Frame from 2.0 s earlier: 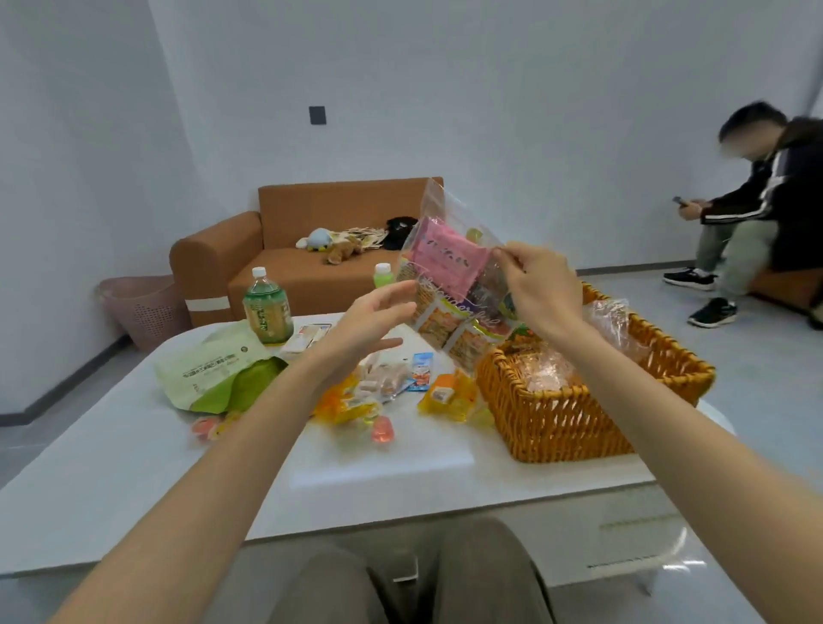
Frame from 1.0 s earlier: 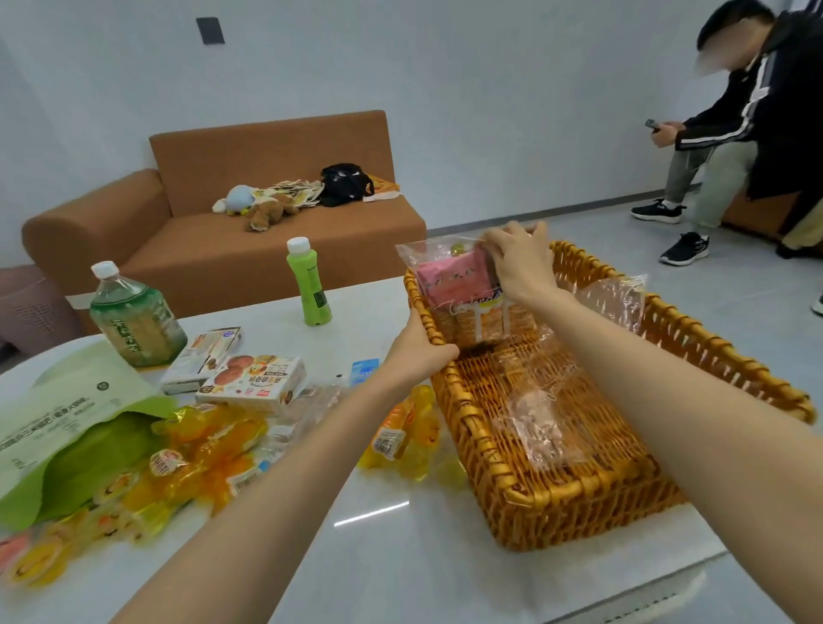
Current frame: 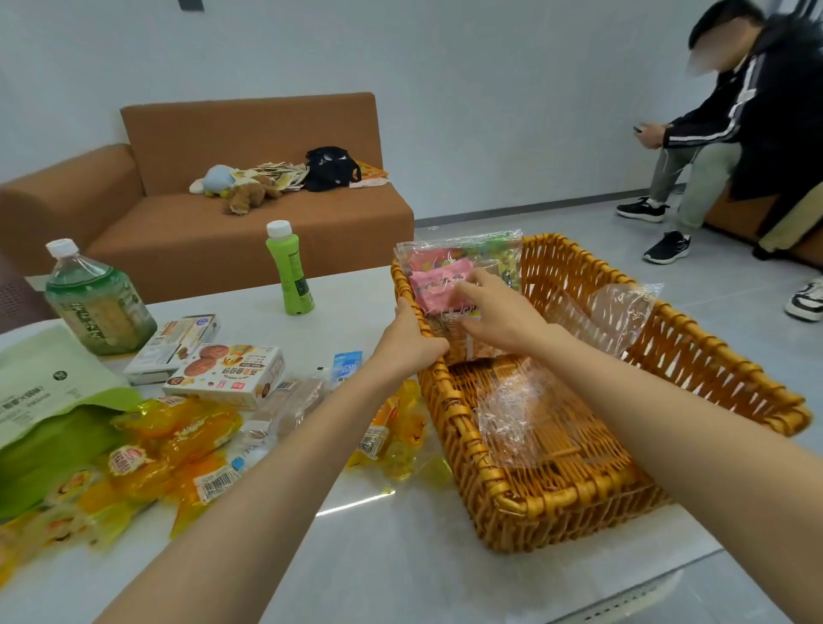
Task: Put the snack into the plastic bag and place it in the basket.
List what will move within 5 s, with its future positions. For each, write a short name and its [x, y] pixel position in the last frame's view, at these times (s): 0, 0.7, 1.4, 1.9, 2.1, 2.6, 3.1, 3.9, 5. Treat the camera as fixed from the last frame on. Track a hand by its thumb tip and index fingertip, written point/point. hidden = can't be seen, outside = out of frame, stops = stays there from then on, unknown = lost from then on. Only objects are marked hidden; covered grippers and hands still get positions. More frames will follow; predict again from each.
left hand: [445, 338]/[412, 294] [445, 338]/[415, 297] [225, 427]/[218, 379] outside outside outside [10, 554]/outside [171, 492]/[165, 426] [490, 412]/[481, 355]
right hand: [459, 316]/[447, 301] [527, 419]/[525, 381] [355, 359]/[345, 338] [123, 556]/[125, 499] [135, 557]/[128, 495] [208, 500]/[214, 481] [114, 547]/[111, 487] [261, 426]/[246, 397] [573, 431]/[501, 396]

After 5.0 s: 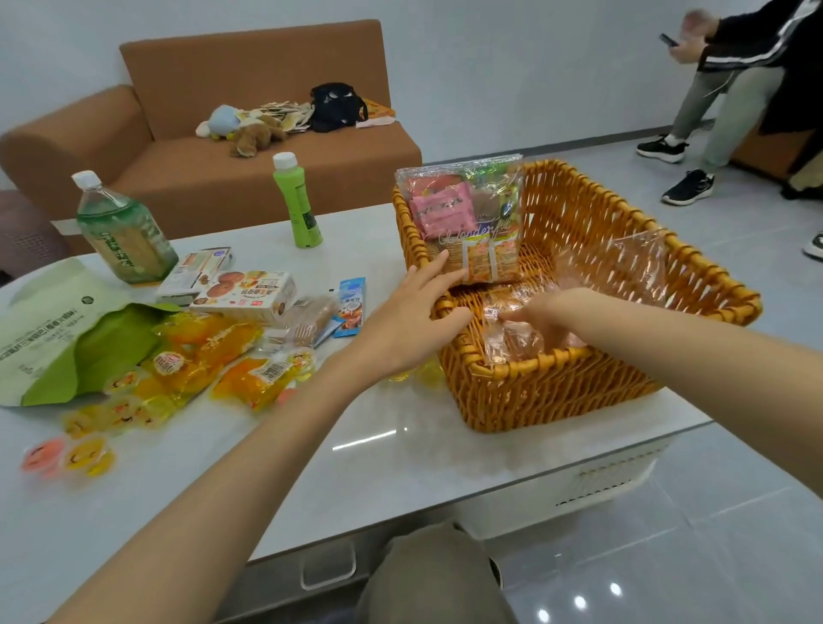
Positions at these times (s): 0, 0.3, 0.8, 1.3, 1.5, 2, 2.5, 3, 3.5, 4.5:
clear zip bag: [521, 328] [519, 325] [509, 297] [242, 167] outside outside outside outside outside outside
left hand: [472, 305]/[469, 264] [469, 304]/[472, 265] [462, 295]/[454, 246] [270, 231]/[233, 199] [70, 259]/[111, 261] outside [19, 479]/[72, 412] [76, 467]/[120, 443] outside/[1, 442] outside
right hand: [557, 340]/[494, 313] [533, 349]/[523, 326] [517, 278]/[511, 289] [313, 145]/[290, 150] [174, 221]/[130, 217] [207, 356]/[205, 351] [59, 409]/[108, 354] [192, 350]/[171, 335] [203, 395]/[204, 380] [27, 499]/[7, 492]

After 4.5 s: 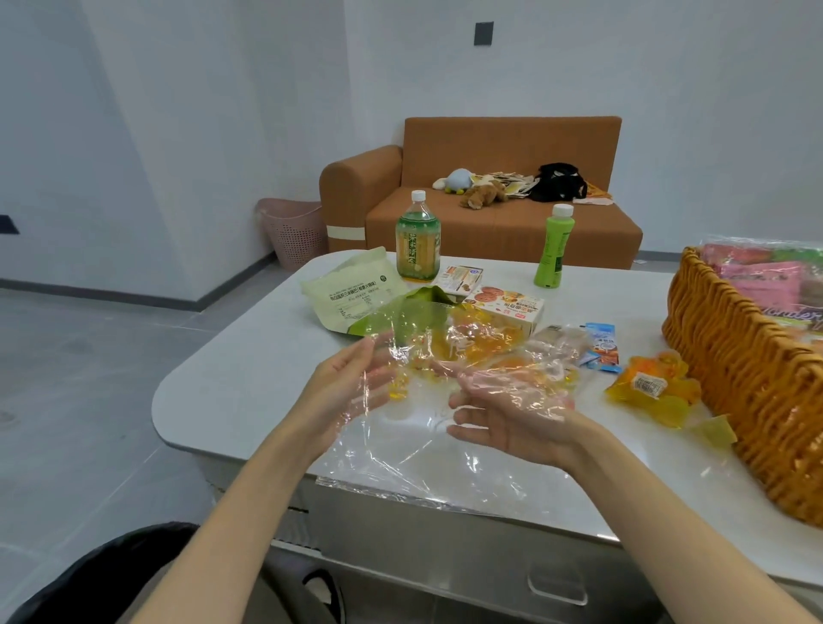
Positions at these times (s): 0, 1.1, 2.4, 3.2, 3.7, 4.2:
clear zip bag: [437, 412] [451, 428] [400, 397] [302, 413] [325, 420] [347, 426]
orange smiley jelly cup: [397, 382] [397, 382] [397, 382] [398, 382] [394, 390] [388, 401]
left hand: [375, 338]/[395, 333] [382, 330]/[402, 323] [299, 331]/[308, 328] [198, 365]/[214, 364] [227, 355]/[246, 360] [283, 356]/[298, 360]
right hand: [458, 379]/[435, 371] [460, 397]/[414, 374] [515, 382]/[508, 349] [389, 374]/[391, 358] [389, 340]/[387, 346] [368, 431]/[369, 389]

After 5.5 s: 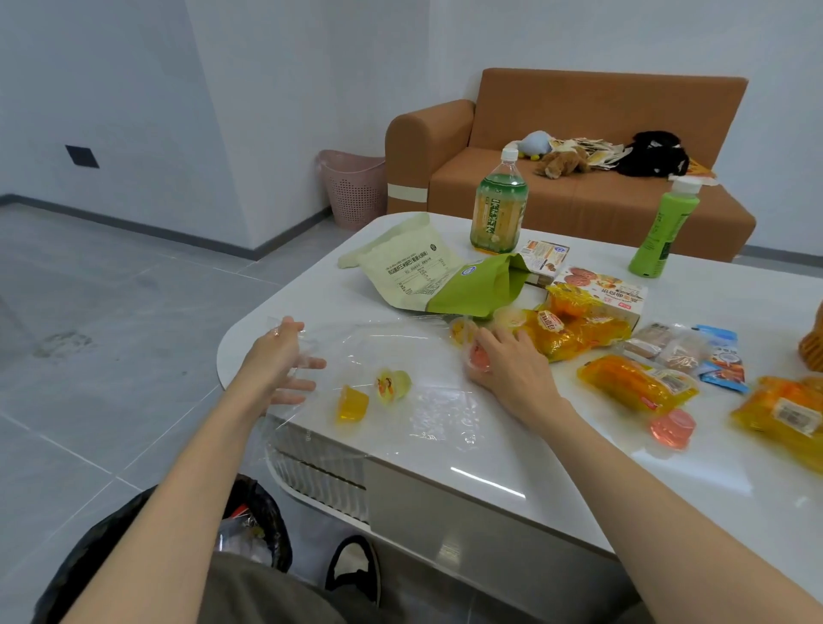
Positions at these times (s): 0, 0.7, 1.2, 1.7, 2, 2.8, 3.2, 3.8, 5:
clear zip bag: [379, 392] [442, 405] [449, 405] [477, 404] [512, 421] [528, 425] [521, 426] [517, 436] [504, 409]
pink jelly cup: [478, 356] [525, 348] [438, 395] stops
green jelly cup: hidden hidden hidden hidden hidden hidden [765, 329] [523, 379] hidden
orange snack pouch: [637, 385] [637, 385] [637, 385] [637, 385] [637, 385] [655, 399] [663, 417] stops
left hand: [291, 316]/[304, 323] [367, 321]/[380, 335] [375, 320]/[389, 334] [400, 316]/[412, 334] [425, 321]/[436, 339] [442, 321]/[454, 341] [436, 324]/[446, 343] [451, 330]/[466, 351] [486, 359]/[470, 374]
right hand: [467, 361]/[474, 335] [490, 355]/[502, 339] [485, 370]/[470, 349] [607, 361]/[617, 353] [657, 424]/[679, 396] [663, 408]/[682, 372] [745, 317]/[763, 306] [526, 382]/[512, 363] [496, 323]/[498, 302]

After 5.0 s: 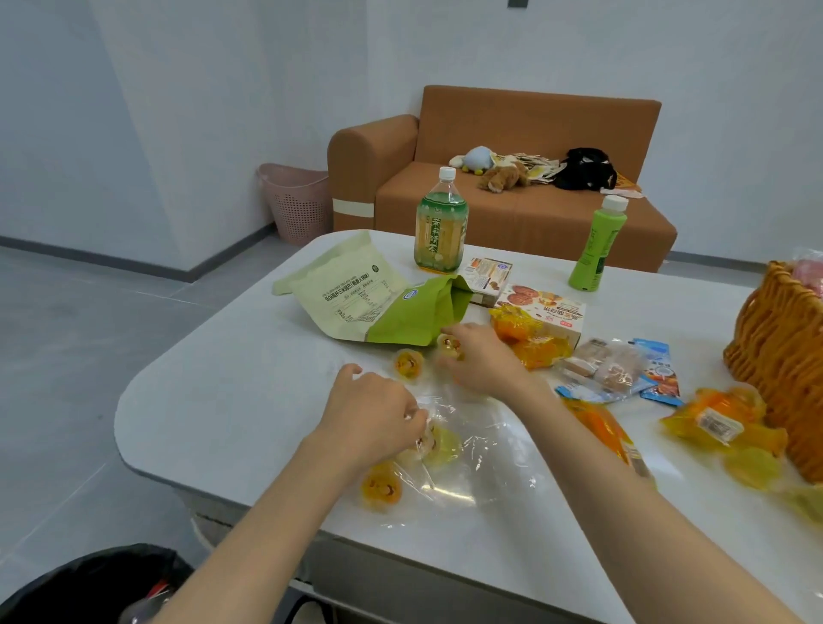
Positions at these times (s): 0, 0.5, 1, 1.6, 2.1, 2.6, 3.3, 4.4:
clear zip bag: [444, 457] [425, 440] [425, 440] [395, 443] [370, 445] [399, 440] stops
yellow jelly cup: [408, 364] [410, 365] [424, 356] [333, 329] [323, 357] [409, 347] hidden [423, 400]
yellow jelly cup: [449, 345] [450, 365] [544, 383] [482, 423] [369, 406] stops
orange snack pouch with round sticker: [536, 347] [527, 358] [520, 364] stops
left hand: [425, 397]/[411, 412] [414, 369]/[405, 349] [427, 356]/[405, 328] [348, 328]/[334, 305] [327, 351]/[325, 343] [419, 379]/[403, 328] [350, 360]/[336, 333] [384, 377]/[363, 353]
right hand: [438, 352]/[440, 328] [438, 358]/[449, 340] [510, 338]/[512, 338] [438, 392]/[430, 387] [411, 401]/[400, 382] [463, 335]/[449, 341] [532, 396]/[516, 389] [469, 399]/[491, 421]

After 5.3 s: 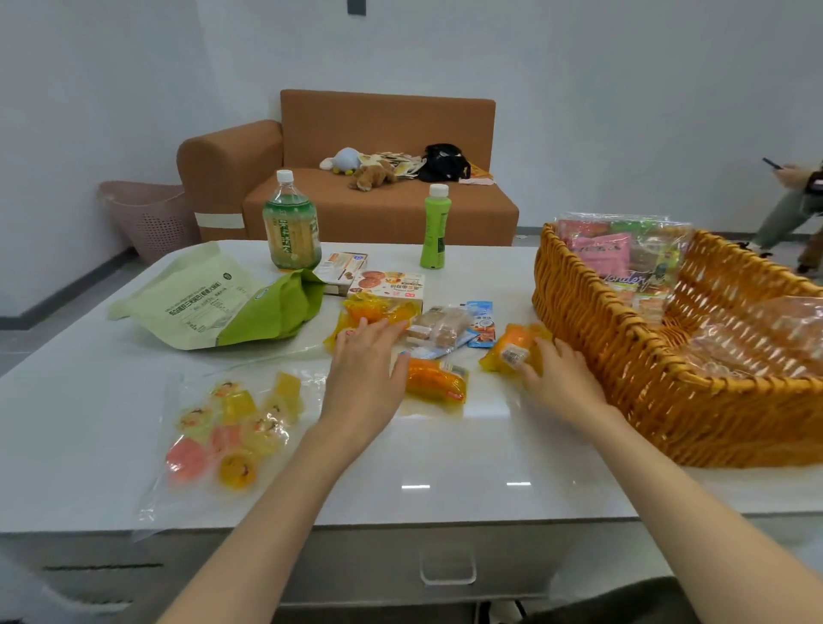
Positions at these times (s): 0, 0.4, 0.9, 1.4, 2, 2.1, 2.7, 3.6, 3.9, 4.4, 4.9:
clear zip bag: [231, 437] [231, 437] [231, 437] [231, 437] [231, 437] [231, 437] [231, 437] [231, 437] [258, 431] [244, 433] [251, 435]
orange jelly cup: hidden hidden [501, 362] [489, 374] [459, 352] [449, 347] [366, 349] [193, 354] [191, 355] [193, 356] [235, 358]
green jelly cup: hidden hidden [524, 371] [536, 385] [512, 365] [510, 366] [522, 381] hidden hidden [294, 416] [294, 428]
yellow jelly cup: hidden [542, 334] [542, 334] [542, 334] hidden hidden hidden hidden hidden [261, 389] [264, 395]
orange snack pouch with label: [513, 351] [478, 333] [482, 345] stops
left hand: [406, 345]/[403, 310] [460, 360]/[460, 319] [470, 358]/[484, 330] [497, 375]/[494, 345] [468, 361]/[461, 334] [460, 356]/[453, 329] [381, 363]/[370, 342] [203, 356]/[189, 342] [201, 354]/[187, 346] [203, 354]/[191, 346] [243, 365]/[227, 344]
right hand: [519, 359]/[537, 335] [485, 363]/[487, 320] [494, 376]/[505, 347] [518, 364]/[530, 347] [509, 334]/[524, 313] [504, 339]/[512, 324] [503, 372]/[523, 373] [330, 370]/[351, 350] [324, 382]/[345, 365] [281, 385]/[275, 368] [321, 365]/[319, 357]

